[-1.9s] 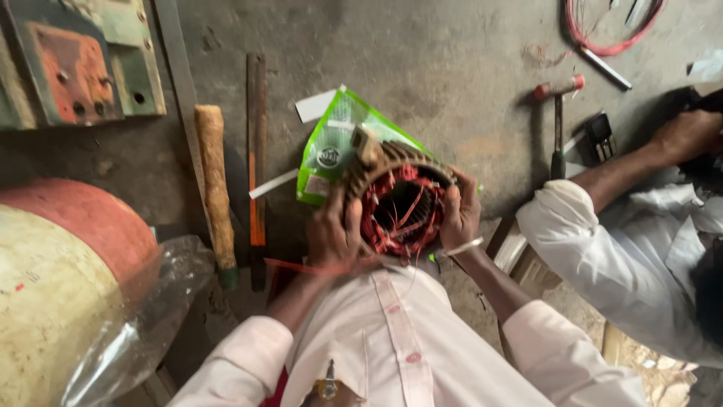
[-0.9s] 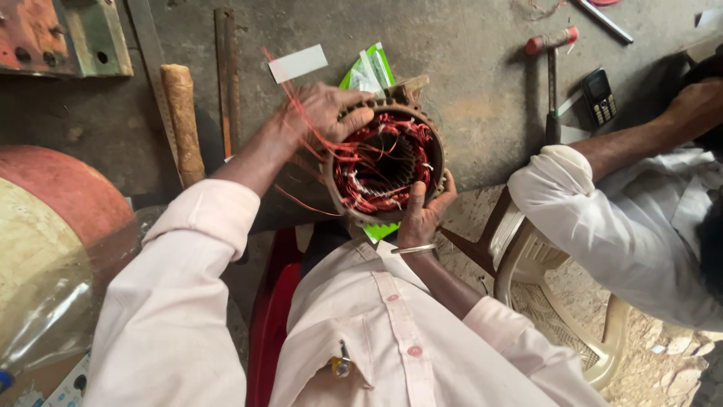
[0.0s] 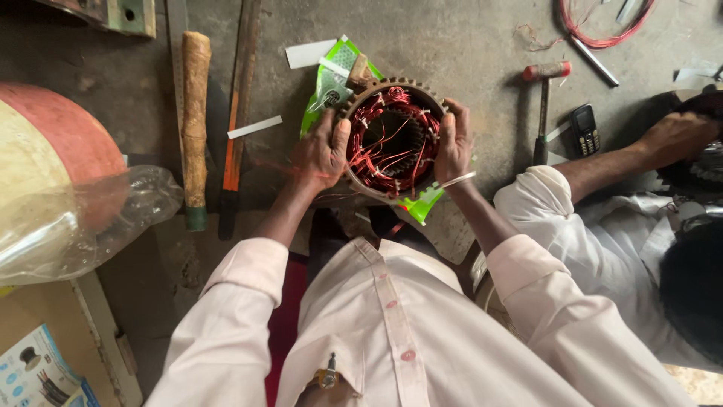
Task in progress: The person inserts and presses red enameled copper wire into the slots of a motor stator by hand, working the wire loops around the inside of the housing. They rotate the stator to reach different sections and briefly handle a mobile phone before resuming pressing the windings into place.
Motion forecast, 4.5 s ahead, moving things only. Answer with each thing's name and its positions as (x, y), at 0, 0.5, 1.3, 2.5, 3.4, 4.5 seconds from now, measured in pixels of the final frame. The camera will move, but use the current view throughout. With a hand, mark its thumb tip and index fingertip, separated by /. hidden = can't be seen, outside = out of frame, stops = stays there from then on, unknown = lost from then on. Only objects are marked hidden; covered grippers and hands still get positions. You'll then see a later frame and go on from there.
motor stator with red windings: (393, 139) (389, 115) (376, 118) (392, 118) stops
left hand: (343, 121)/(331, 105) (273, 160)/(282, 160) (369, 221)/(364, 201) (378, 163)/(378, 129) (449, 163)/(491, 106) (386, 152)/(336, 77)
right hand: (450, 115)/(445, 101) (488, 146)/(476, 138) (411, 175)/(417, 139) (395, 142)/(392, 107) (501, 177)/(536, 158) (430, 141)/(439, 124)

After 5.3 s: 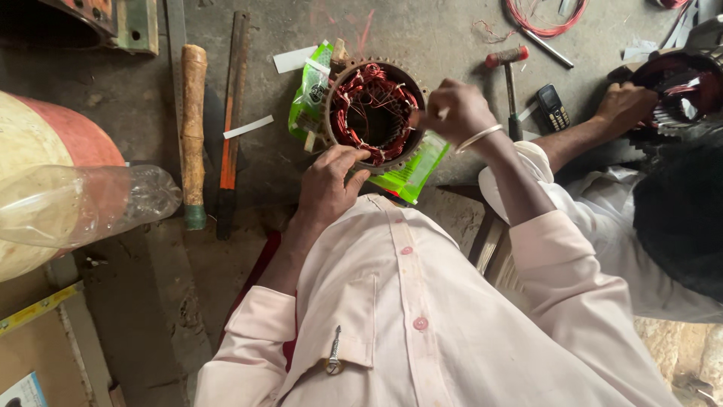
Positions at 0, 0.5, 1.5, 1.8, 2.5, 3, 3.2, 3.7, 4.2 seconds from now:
red copper wire lead: (413, 118) (433, 122) stops
left hand: (368, 172)/(367, 150) (382, 171)/(376, 156) (379, 169)/(385, 156) (384, 163)/(386, 157) (391, 162)/(388, 154) (388, 161)/(384, 158) (353, 148)/(353, 144) (341, 156)/(350, 157) (350, 145)/(338, 145)
right hand: (413, 121)/(433, 121) (388, 171)/(389, 167) (381, 179)/(392, 176) (394, 177)/(401, 183) (465, 200)/(481, 204) (647, 246)/(639, 230) (544, 218)/(546, 217) (462, 237)/(476, 230) (461, 240)/(472, 234)

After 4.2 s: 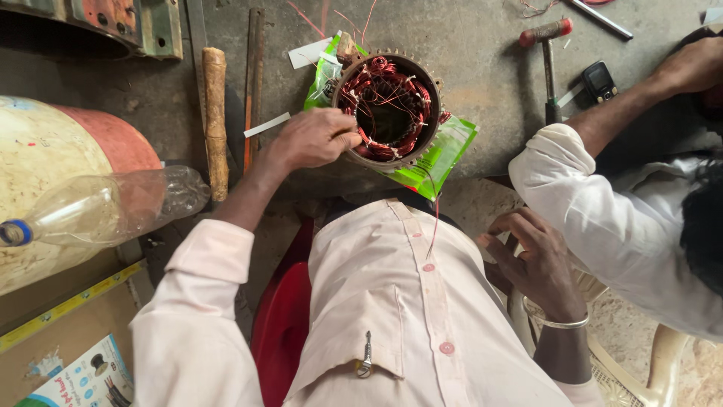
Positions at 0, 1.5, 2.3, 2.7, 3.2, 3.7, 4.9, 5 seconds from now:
red copper wire lead: (444, 116) (444, 116) (444, 116) (444, 116) (444, 116) (458, 113) (466, 112) (466, 112)
left hand: (365, 140)/(355, 139) (365, 144)/(366, 129) (372, 133)/(363, 130) (376, 135)/(365, 134) (351, 107)/(346, 98) (370, 108)/(362, 110) stops
right hand: (481, 241)/(494, 234) (375, 138)/(373, 139) (393, 140)/(384, 156) (417, 166)/(428, 190) (493, 77)/(511, 90) (443, 83)/(459, 77) (467, 81)/(483, 75) (478, 83)/(495, 80)

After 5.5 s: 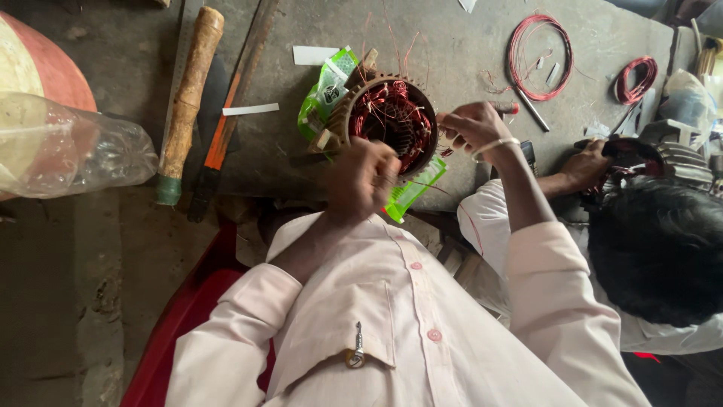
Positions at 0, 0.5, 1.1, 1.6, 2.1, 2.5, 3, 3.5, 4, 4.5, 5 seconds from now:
red copper wire lead: (446, 147) (446, 148) (449, 141) (447, 150) (444, 147) (438, 145) (449, 150) (445, 154) (450, 159) stops
left hand: (397, 160)/(391, 157) (399, 160)/(404, 151) (439, 155)/(440, 137) (429, 154)/(420, 138) (431, 147)/(433, 142) (433, 146)/(432, 145) (438, 147)/(438, 136) (441, 150)/(437, 148) (438, 152)/(437, 150) (443, 156)/(437, 153) (446, 155)/(439, 151)
right hand: (441, 116)/(446, 130) (459, 142)/(457, 151) (488, 126)/(462, 147) (466, 152)/(459, 161) (453, 146)/(453, 145) (439, 147)/(439, 143) (467, 146)/(451, 145) (478, 148)/(455, 147) (459, 159)/(462, 143) (448, 167)/(449, 164) (449, 169)/(468, 174)

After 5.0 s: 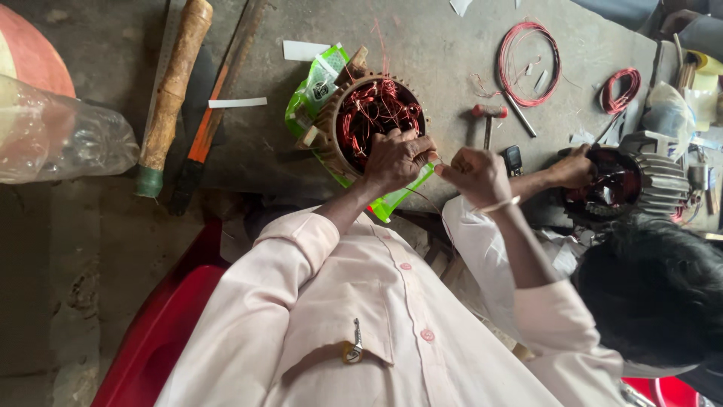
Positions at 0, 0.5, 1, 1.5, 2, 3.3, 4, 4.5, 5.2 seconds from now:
red copper wire lead: (436, 162) (442, 167) (438, 161) (452, 171) (440, 166) (441, 166) (437, 165) (421, 156) (422, 153)
left hand: (436, 156)/(429, 152) (436, 154)/(428, 151) (436, 155)/(426, 152) (433, 155)/(425, 152) (432, 162)/(428, 157) (429, 159)/(425, 158) (410, 158)/(416, 145) (412, 154)/(419, 142) (414, 145)/(417, 139)
right hand: (438, 170)/(457, 176) (479, 168)/(444, 195) (439, 170)/(438, 165) (531, 173)/(522, 178) (451, 172)/(446, 172) (455, 170)/(455, 188) (471, 147)/(455, 162) (423, 151)/(421, 155) (415, 160)/(425, 155)

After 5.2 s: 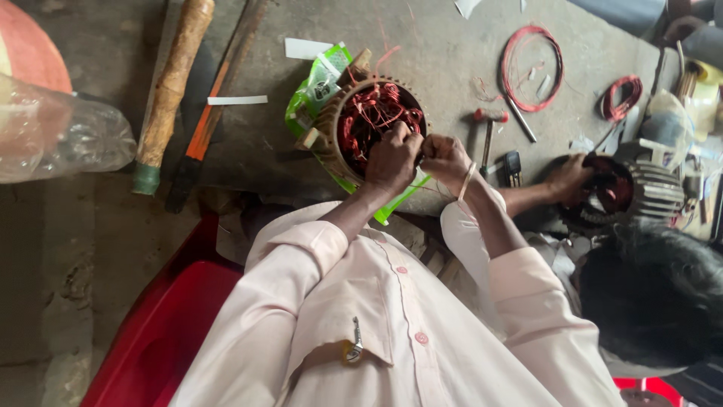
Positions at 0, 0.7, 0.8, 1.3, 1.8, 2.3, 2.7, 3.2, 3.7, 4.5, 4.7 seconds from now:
red copper wire lead: (423, 156) (435, 170) (433, 172) (437, 168) (436, 159) (431, 168) (430, 165) (432, 171) (441, 144) stops
left hand: (415, 148)/(418, 141) (427, 166)/(431, 158) (430, 165)/(429, 158) (436, 164)/(429, 158) (431, 160)/(428, 146) (419, 149)/(419, 147) (421, 150)/(420, 147) (429, 159)/(426, 156) (426, 148)/(423, 147) (423, 144)/(420, 142) (418, 155)/(419, 141)
right hand: (415, 162)/(426, 158) (438, 183)/(435, 170) (434, 186)/(430, 172) (443, 172)/(434, 169) (450, 176)/(444, 171) (430, 200)/(436, 206) (444, 169)/(436, 176) (436, 178)/(432, 180) (456, 139)/(458, 136) (472, 166)/(472, 153) (522, 147)/(508, 142)

